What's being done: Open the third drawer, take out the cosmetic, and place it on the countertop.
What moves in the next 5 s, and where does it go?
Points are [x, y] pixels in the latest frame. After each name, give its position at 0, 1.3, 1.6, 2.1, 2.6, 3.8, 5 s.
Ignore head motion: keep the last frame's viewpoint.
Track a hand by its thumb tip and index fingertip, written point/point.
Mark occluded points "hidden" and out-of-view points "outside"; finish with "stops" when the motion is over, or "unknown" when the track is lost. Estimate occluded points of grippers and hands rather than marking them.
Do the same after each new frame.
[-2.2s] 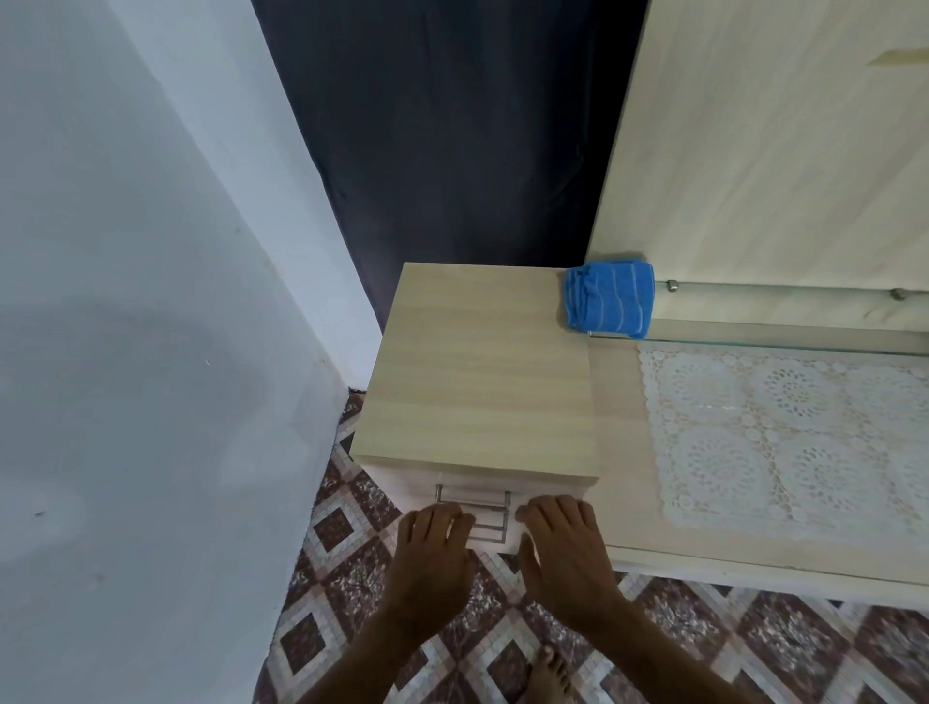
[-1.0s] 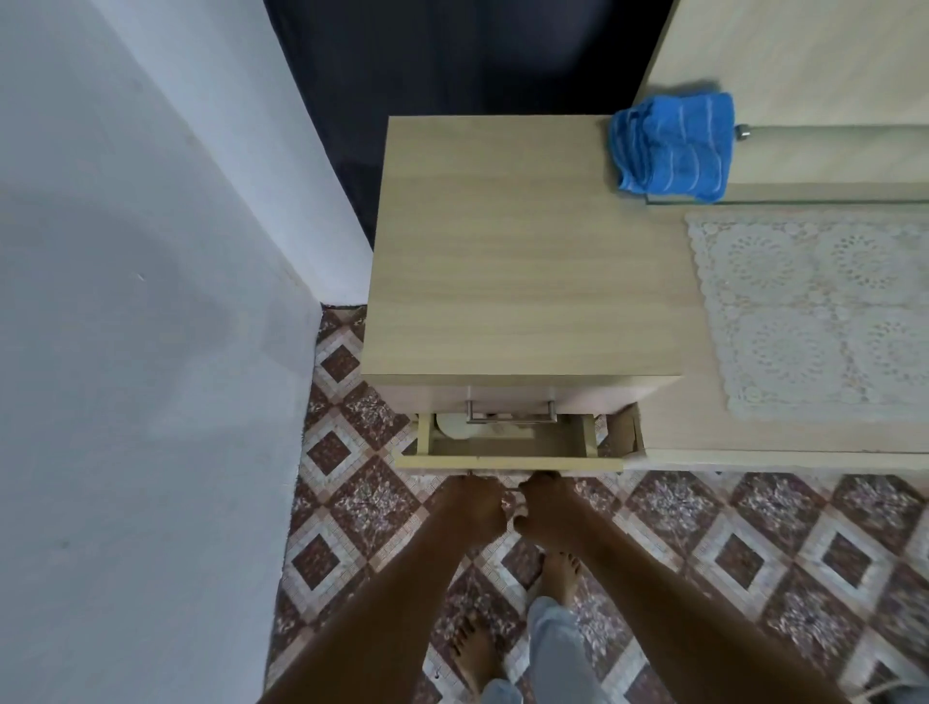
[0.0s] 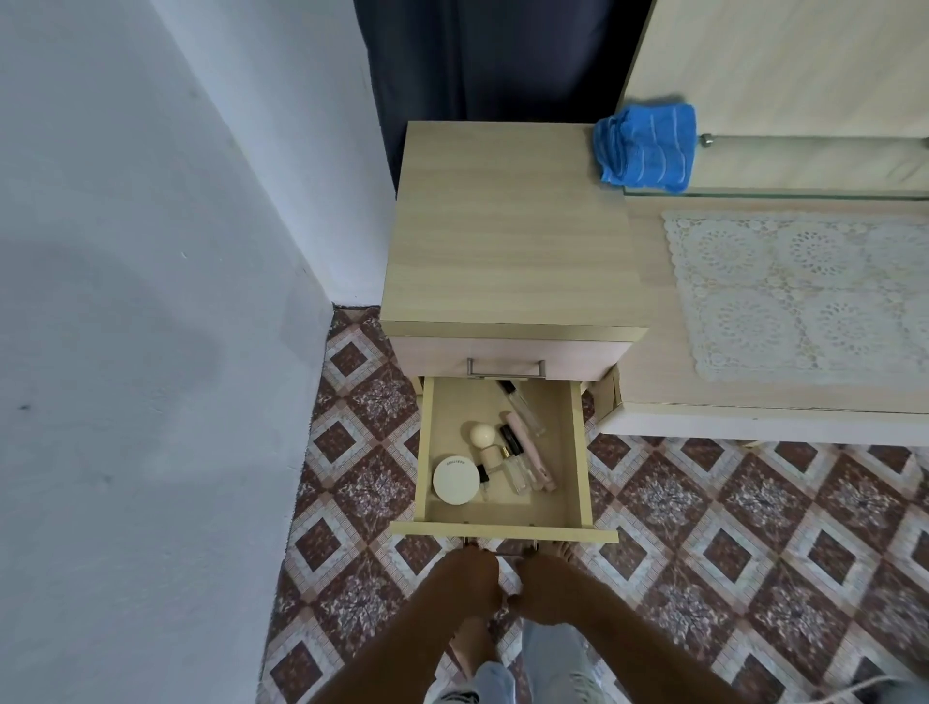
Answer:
pink LOVE tube: [524, 443] [518, 422] [517, 423] [516, 421] [518, 414] [550, 333] [578, 238]
clear perfume vial with black cap: [521, 406] hidden [512, 393] [518, 399] [521, 395] [569, 328] [594, 226]
left hand: [489, 582]/[484, 584] [532, 443]/[524, 453] [531, 441]/[526, 450] [527, 434]/[517, 437] [527, 427]/[515, 430] [544, 347]/[546, 326] [560, 226]/[556, 249]
right hand: [511, 599]/[522, 581] [521, 406]/[523, 404] [521, 411]/[528, 423] [522, 413]/[534, 414] [525, 410]/[532, 417] [553, 378]/[561, 373] [596, 223]/[612, 259]

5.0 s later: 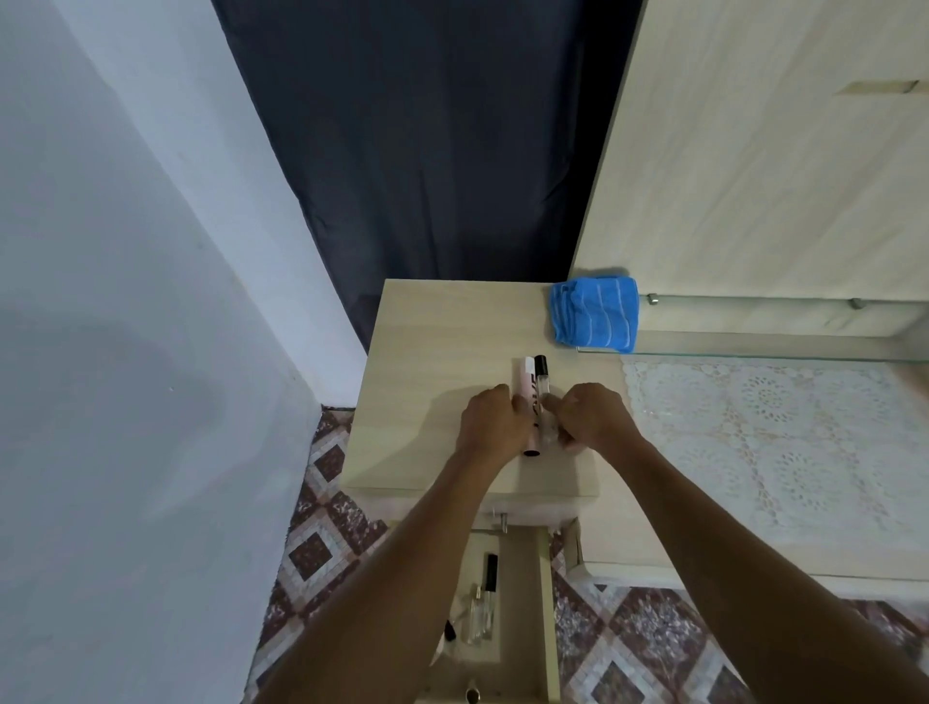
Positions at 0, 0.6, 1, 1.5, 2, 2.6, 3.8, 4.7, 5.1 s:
pink LOVE tube: [530, 405] [532, 402] [527, 400] [511, 398] [511, 400] [511, 404] [498, 405] [512, 406] [508, 394]
gold-capped vial with pink base: [473, 694] [473, 694] [473, 695] [490, 642] [510, 540] [512, 508] [506, 475] hidden hidden
left hand: [513, 394]/[509, 416] [454, 594]/[468, 595] [456, 674]/[482, 664] [478, 659]/[486, 643] [520, 529]/[515, 536] [522, 495]/[504, 502] [518, 477]/[495, 439] [515, 465]/[505, 469] [516, 440]/[517, 457]
right hand: [546, 390]/[562, 426] [516, 418]/[560, 415] [512, 416]/[563, 410] [501, 421]/[562, 403] [501, 414]/[565, 401] [502, 424]/[566, 405] [491, 429]/[499, 442] [490, 430]/[504, 447] [518, 408]/[517, 436]

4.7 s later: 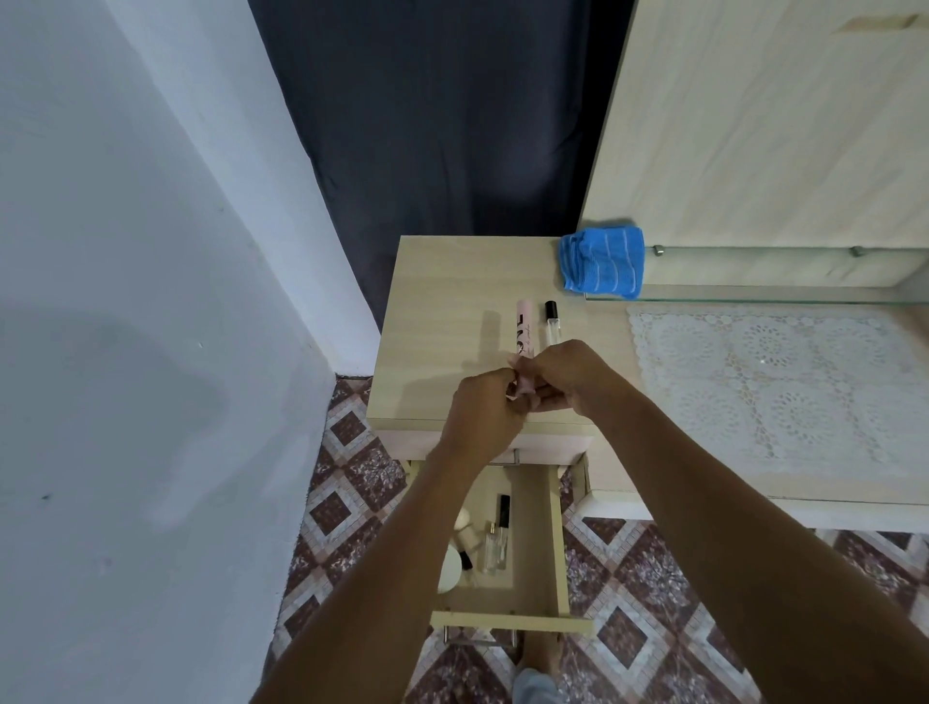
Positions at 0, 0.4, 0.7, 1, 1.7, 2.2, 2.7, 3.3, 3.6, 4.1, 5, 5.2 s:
pink LOVE tube: [524, 343] [520, 334] [521, 334] [539, 330] stops
lip gloss with long black cap: [502, 528] [502, 528] [502, 528] [502, 528] [502, 528] [502, 528] [507, 523] [506, 533] [502, 518] [499, 455] [486, 356] [498, 342]
small glass bottle with gold sprayer: [489, 549] [489, 549] [489, 549] [489, 549] [489, 549] hidden hidden hidden [488, 531] [484, 464] [476, 360] [488, 342]
left hand: [529, 391]/[519, 396] [529, 370]/[530, 385] [529, 358]/[516, 359] [544, 350]/[533, 359] [497, 455]/[502, 470] [492, 557]/[488, 518] [490, 544]/[488, 542] [495, 552]/[487, 551] [492, 535]/[474, 517] [491, 473]/[484, 459] [481, 381]/[470, 362] [505, 384]/[484, 336]
right hand: [505, 360]/[518, 376] [530, 342]/[530, 369] [562, 347]/[570, 344] [557, 349]/[565, 361] [579, 400]/[571, 408] [513, 529]/[512, 525] [500, 532]/[502, 552] [507, 542]/[508, 541] [505, 534]/[499, 529] [498, 472]/[499, 477] [500, 367]/[492, 382] [515, 344]/[504, 356]

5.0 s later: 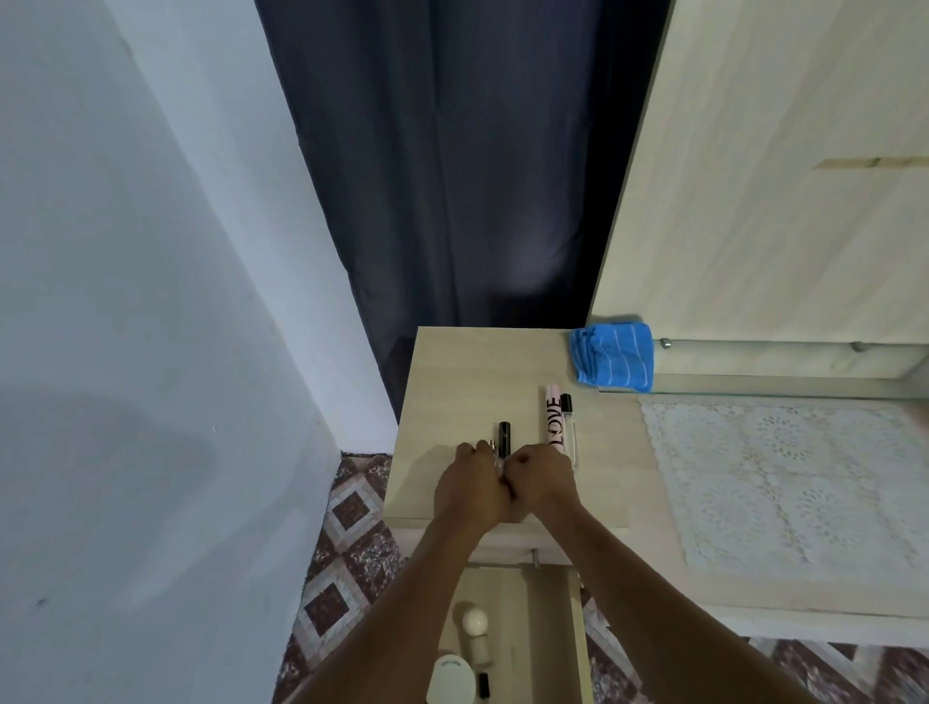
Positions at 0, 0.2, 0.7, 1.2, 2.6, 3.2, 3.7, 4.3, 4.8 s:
lip gloss with long black cap: [504, 450] [515, 436] [544, 436] stops
small glass bottle with gold sprayer: [493, 454] [505, 434] [529, 429] stops
tiny bottle with black cap: [483, 689] [483, 689] [483, 689] [483, 689] [482, 682] [498, 672] [484, 644] [489, 501] [482, 453]
bottle with cream ball cap: [476, 631] [476, 631] [476, 631] [476, 631] [478, 624] [515, 614] [508, 613] [520, 496] [506, 455]
left hand: [500, 479]/[488, 457] [524, 481]/[501, 430] [539, 464]/[526, 416] [543, 476]/[532, 415] [481, 700]/[475, 693] [499, 681]/[491, 677] [485, 650]/[477, 642] [496, 510]/[487, 492] [483, 462]/[486, 451]
right hand: [519, 463]/[511, 479] [533, 440]/[523, 451] [563, 426]/[581, 414] [569, 429]/[583, 422] [468, 649]/[487, 644] [507, 638]/[516, 646] [501, 646]/[509, 638] [506, 517]/[523, 494] [499, 468]/[512, 457]

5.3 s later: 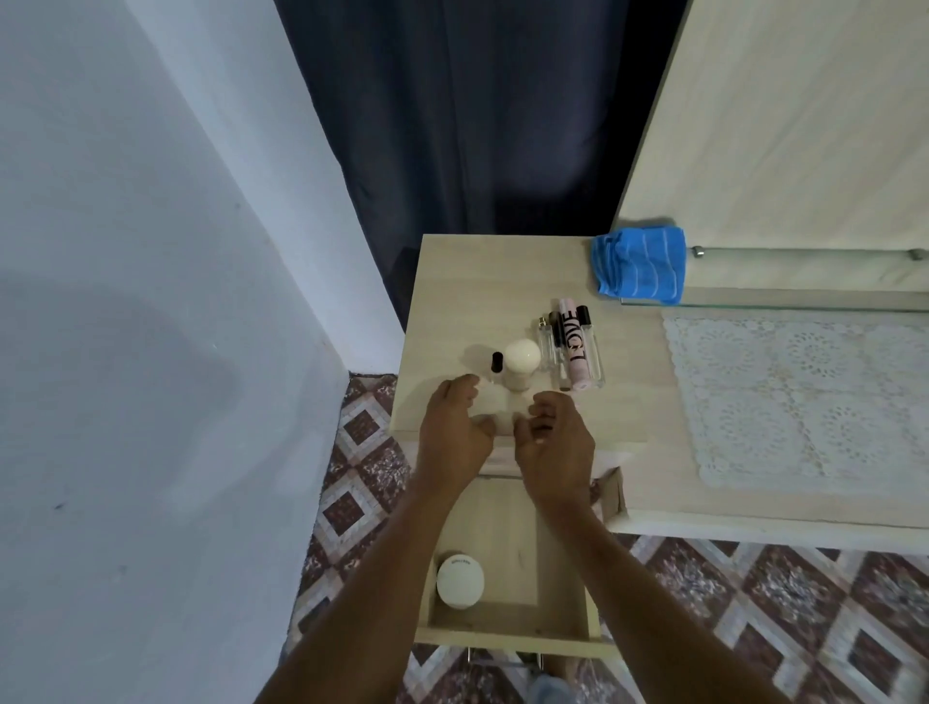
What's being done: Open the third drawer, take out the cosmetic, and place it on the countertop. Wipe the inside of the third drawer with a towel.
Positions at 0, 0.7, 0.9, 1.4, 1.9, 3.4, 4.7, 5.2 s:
round white compact: [460, 581] [463, 567] [466, 571] [479, 552] [459, 470] [451, 394] stops
blue striped towel: [639, 264] [639, 264] [639, 264] [639, 264] [639, 264] [643, 265] [692, 432] [523, 537]
left hand: [490, 414]/[477, 379] [465, 583]/[468, 536] [471, 583]/[463, 552] [474, 553]/[473, 529] [451, 467]/[449, 446] [637, 272]/[633, 225] [708, 472]/[694, 442] [526, 574]/[528, 529]
right hand: [520, 414]/[533, 398] [494, 563]/[491, 575] [493, 560]/[480, 570] [506, 549]/[504, 547] [479, 487]/[478, 467] [704, 304]/[698, 300] [714, 415]/[690, 426] [616, 561]/[602, 575]

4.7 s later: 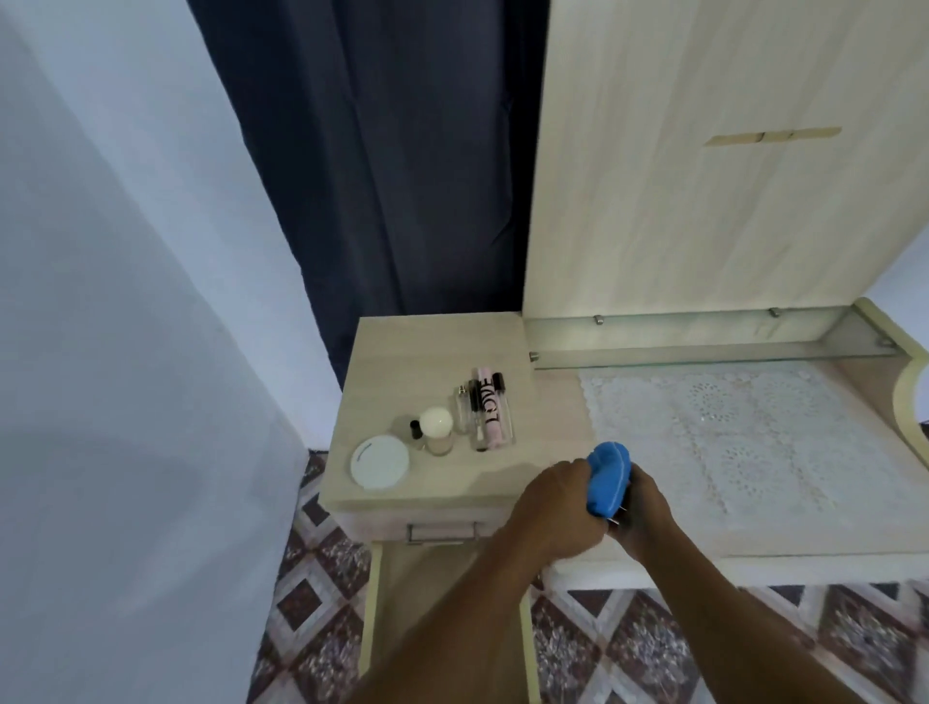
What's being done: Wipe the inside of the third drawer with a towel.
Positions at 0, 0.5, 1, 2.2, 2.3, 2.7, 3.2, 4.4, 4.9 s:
blue striped towel: [607, 480] [464, 603] [427, 572] [513, 689] [507, 700] [402, 657] [432, 566] [464, 570] [459, 633]
left hand: [599, 515]/[588, 488] [456, 639]/[461, 592] [426, 600]/[417, 553] [490, 688]/[500, 668] [481, 695]/[489, 678] [405, 663]/[401, 641] [452, 575]/[416, 574] [465, 562]/[460, 561] [455, 654]/[448, 623]
right hand: [614, 463]/[596, 475] [548, 617]/[532, 632] [523, 595]/[523, 578] [523, 602]/[519, 586] [523, 599]/[519, 585] [520, 601]/[515, 590] [523, 600]/[520, 584] [518, 590]/[518, 581] [513, 608]/[522, 600]

